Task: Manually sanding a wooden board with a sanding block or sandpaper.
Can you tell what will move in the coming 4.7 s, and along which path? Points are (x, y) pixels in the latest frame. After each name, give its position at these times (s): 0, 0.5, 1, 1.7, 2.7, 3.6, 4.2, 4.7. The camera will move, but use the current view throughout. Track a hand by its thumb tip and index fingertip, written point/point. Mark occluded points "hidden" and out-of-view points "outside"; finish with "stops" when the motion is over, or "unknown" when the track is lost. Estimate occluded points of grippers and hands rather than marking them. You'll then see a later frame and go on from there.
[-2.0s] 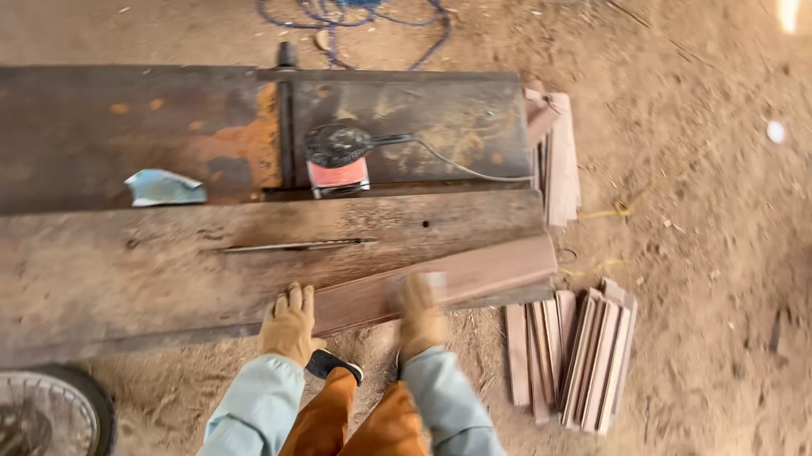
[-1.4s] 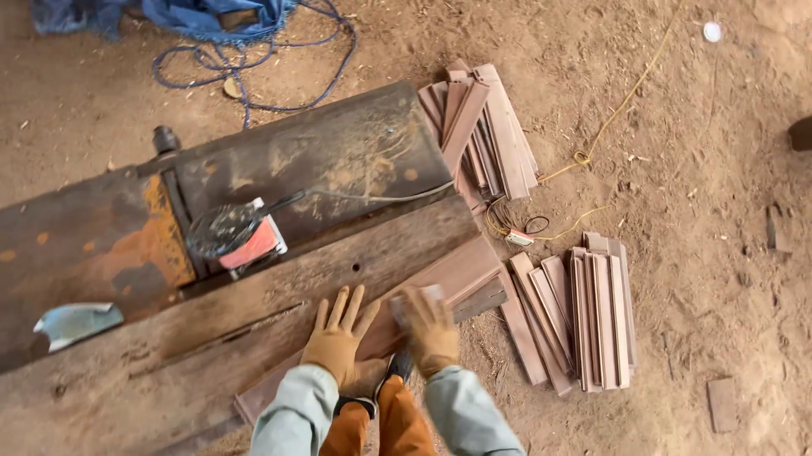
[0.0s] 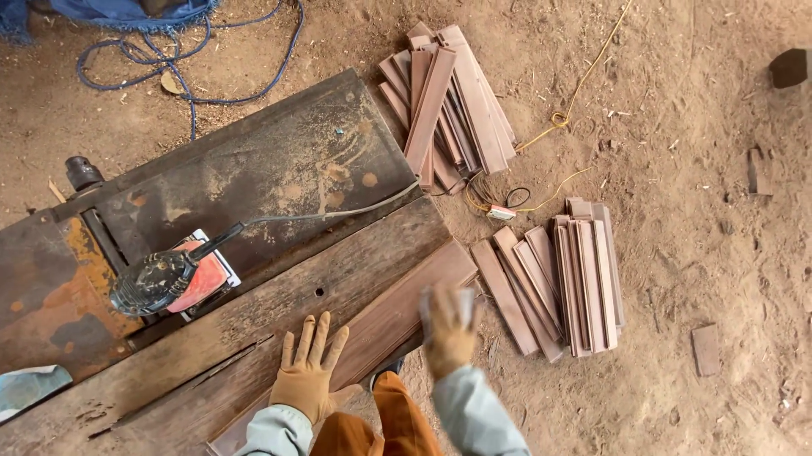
reddish wooden board: (355, 347) (354, 346) (355, 347) (359, 344) (354, 343) (348, 346) (353, 355) (375, 341)
small piece of sandpaper: (448, 303) (477, 276) (425, 318) (425, 308) (421, 299) (447, 266) (412, 323) (391, 369)
left hand: (361, 389)/(343, 326) (363, 386)/(344, 325) (362, 389)/(345, 325) (365, 387)/(344, 325) (362, 384)/(343, 320) (362, 383)/(343, 320) (348, 380)/(331, 326) (253, 446)/(249, 447)
right hand: (449, 317)/(420, 289) (470, 290)/(459, 279) (417, 330)/(407, 327) (431, 331)/(403, 295) (433, 320)/(400, 291) (449, 295)/(423, 258) (415, 339)/(388, 312) (396, 388)/(372, 376)

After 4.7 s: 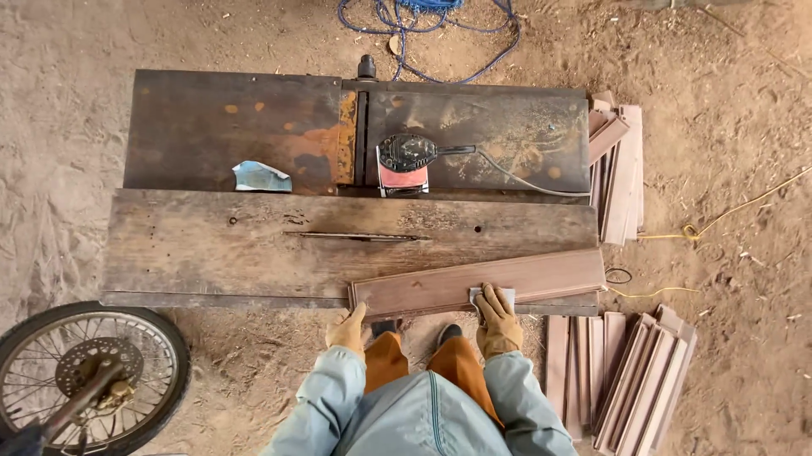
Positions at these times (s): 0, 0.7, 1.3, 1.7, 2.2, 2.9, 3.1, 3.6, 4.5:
reddish wooden board: (477, 284) (516, 366) (490, 389) (508, 385) (505, 353) (501, 389) (497, 379) (507, 392) (477, 379)
small piece of sandpaper: (492, 299) (532, 277) (505, 339) (531, 337) (502, 343) (465, 366) (473, 368) (448, 415) (485, 308)
left hand: (358, 306)/(349, 309) (416, 389)/(401, 367) (376, 440)/(354, 413) outside/(376, 445) (388, 414)/(367, 389) (375, 436)/(356, 401) (378, 421)/(359, 388) (386, 427)/(369, 393) (367, 438)/(339, 417)
right hand: (487, 316)/(477, 296) (525, 295)/(525, 280) (473, 352)/(477, 345) (518, 352)/(524, 343) (484, 372)/(481, 367) (459, 385)/(437, 409) (470, 384)/(447, 404) (430, 443)/outside (473, 319)/(473, 303)

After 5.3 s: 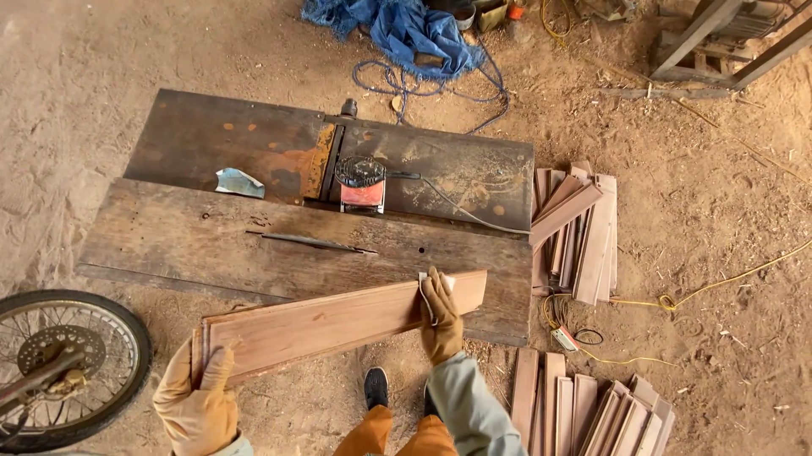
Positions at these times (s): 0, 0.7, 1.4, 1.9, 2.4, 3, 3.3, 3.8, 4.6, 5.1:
reddish wooden board: (345, 323) (349, 314) (361, 329) (346, 335) (347, 331) (352, 322) (350, 327) (349, 327) (360, 332) (364, 325)
small piece of sandpaper: (436, 285) (396, 276) (283, 300) (331, 299) (362, 299) (386, 282) (475, 277) (466, 277) (326, 301) (351, 296)
left hand: (225, 356)/(206, 335) (233, 348)/(205, 333) (255, 351)/(241, 324) (249, 363)/(228, 336) (248, 363)/(226, 339) (239, 358)/(218, 335) (232, 366)/(209, 344) (233, 371)/(208, 348) (257, 369)/(232, 343) (261, 363)/(235, 339)
right hand: (438, 290)/(446, 272) (386, 294)/(376, 275) (281, 338)/(250, 326) (327, 329)/(307, 320) (354, 321)/(335, 307) (383, 297)/(379, 272) (463, 286)/(464, 268) (468, 281)/(472, 269) (325, 327)/(309, 311) (347, 329)/(321, 320)

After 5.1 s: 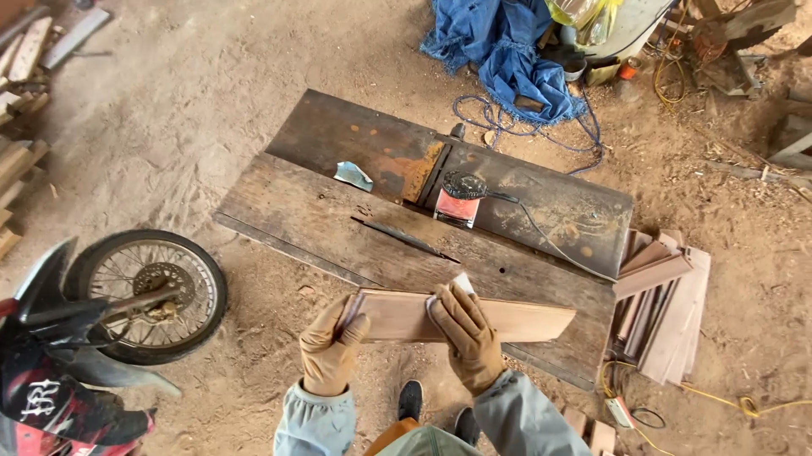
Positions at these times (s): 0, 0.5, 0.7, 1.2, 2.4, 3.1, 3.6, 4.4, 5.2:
reddish wooden board: (457, 318) (446, 320) (442, 319) (439, 321) (440, 325) (434, 312) (441, 316) stops
small piece of sandpaper: (454, 288) (492, 293) (463, 290) (529, 303) (473, 290) (487, 323) (422, 327) (418, 327) (503, 318)
left hand: (362, 328)/(348, 301) (343, 330)/(328, 307) (341, 325)/(328, 302) (335, 331)/(324, 309) (340, 338)/(323, 316) (339, 301)/(334, 296) (340, 302)/(348, 300) (348, 312)/(348, 312) (335, 321)/(331, 323)
right hand: (442, 318)/(428, 301) (478, 315)/(472, 293) (460, 305)/(469, 282) (529, 311)/(527, 298) (502, 324)/(474, 288) (482, 328)/(486, 316) (403, 348)/(397, 341) (408, 347)/(397, 342) (490, 323)/(489, 321)

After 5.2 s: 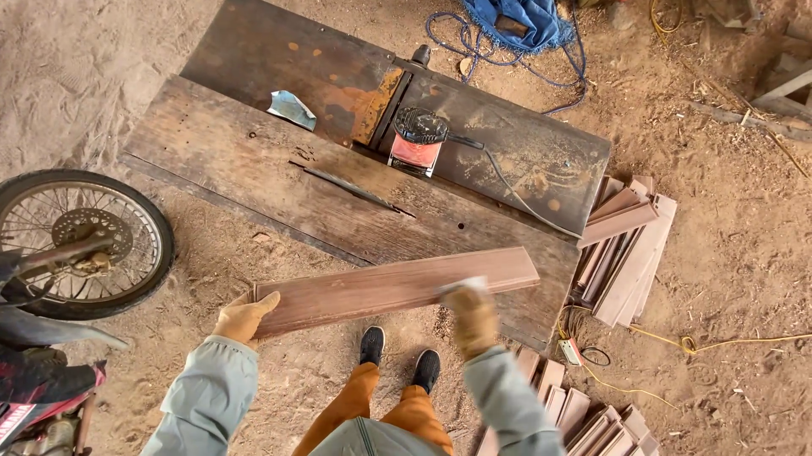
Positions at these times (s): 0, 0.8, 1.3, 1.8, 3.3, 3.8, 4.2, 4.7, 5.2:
reddish wooden board: (396, 288) (397, 282) (401, 278) (395, 282) (391, 279) (393, 279) (393, 282) (381, 287) (379, 290)
small piece of sandpaper: (464, 289) (509, 285) (354, 294) (337, 307) (434, 280) (483, 275) (441, 272) (486, 275) (505, 269)
left hand: (275, 295)/(273, 296) (284, 285)/(284, 280) (281, 284)/(290, 283) (274, 295)/(280, 290) (275, 292)/(280, 295) (276, 294)/(280, 291) (283, 301)/(282, 297) (273, 311)/(273, 302) (268, 314)/(268, 307)
right hand: (451, 294)/(450, 291) (491, 294)/(492, 286) (345, 321)/(334, 314) (333, 326)/(324, 320) (414, 296)/(408, 294) (475, 277)/(471, 274) (446, 273)/(434, 268) (508, 276)/(494, 262) (488, 272)/(488, 257)

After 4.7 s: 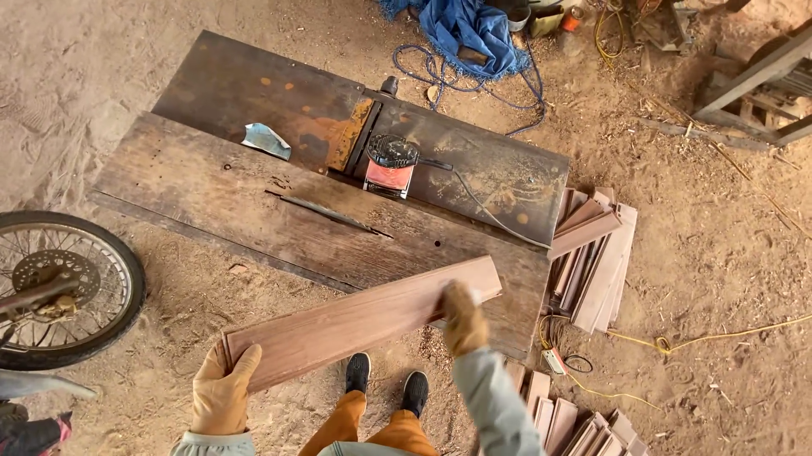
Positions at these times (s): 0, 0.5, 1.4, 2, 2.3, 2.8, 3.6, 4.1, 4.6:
reddish wooden board: (363, 318) (362, 321) (358, 324) (368, 324) (359, 330) (380, 321) (369, 318) (367, 312) (364, 313)
small piece of sandpaper: (464, 296) (482, 290) (500, 281) (423, 300) (486, 268) (385, 305) (424, 299) (438, 287) (498, 279)
left hand: (255, 351)/(254, 342) (249, 355)/(249, 348) (248, 364)/(245, 351) (258, 360)/(256, 351) (256, 360)/(253, 340) (186, 353)/(271, 312) (281, 349)/(260, 314) (275, 347)/(257, 314) (269, 344)/(252, 312)
right hand: (486, 297)/(471, 283) (466, 294)/(465, 279) (491, 287)/(490, 280) (449, 294)/(437, 283) (484, 266)/(478, 264) (392, 309)/(380, 304) (422, 295)/(419, 281) (455, 282)/(456, 282) (464, 287)/(460, 282)

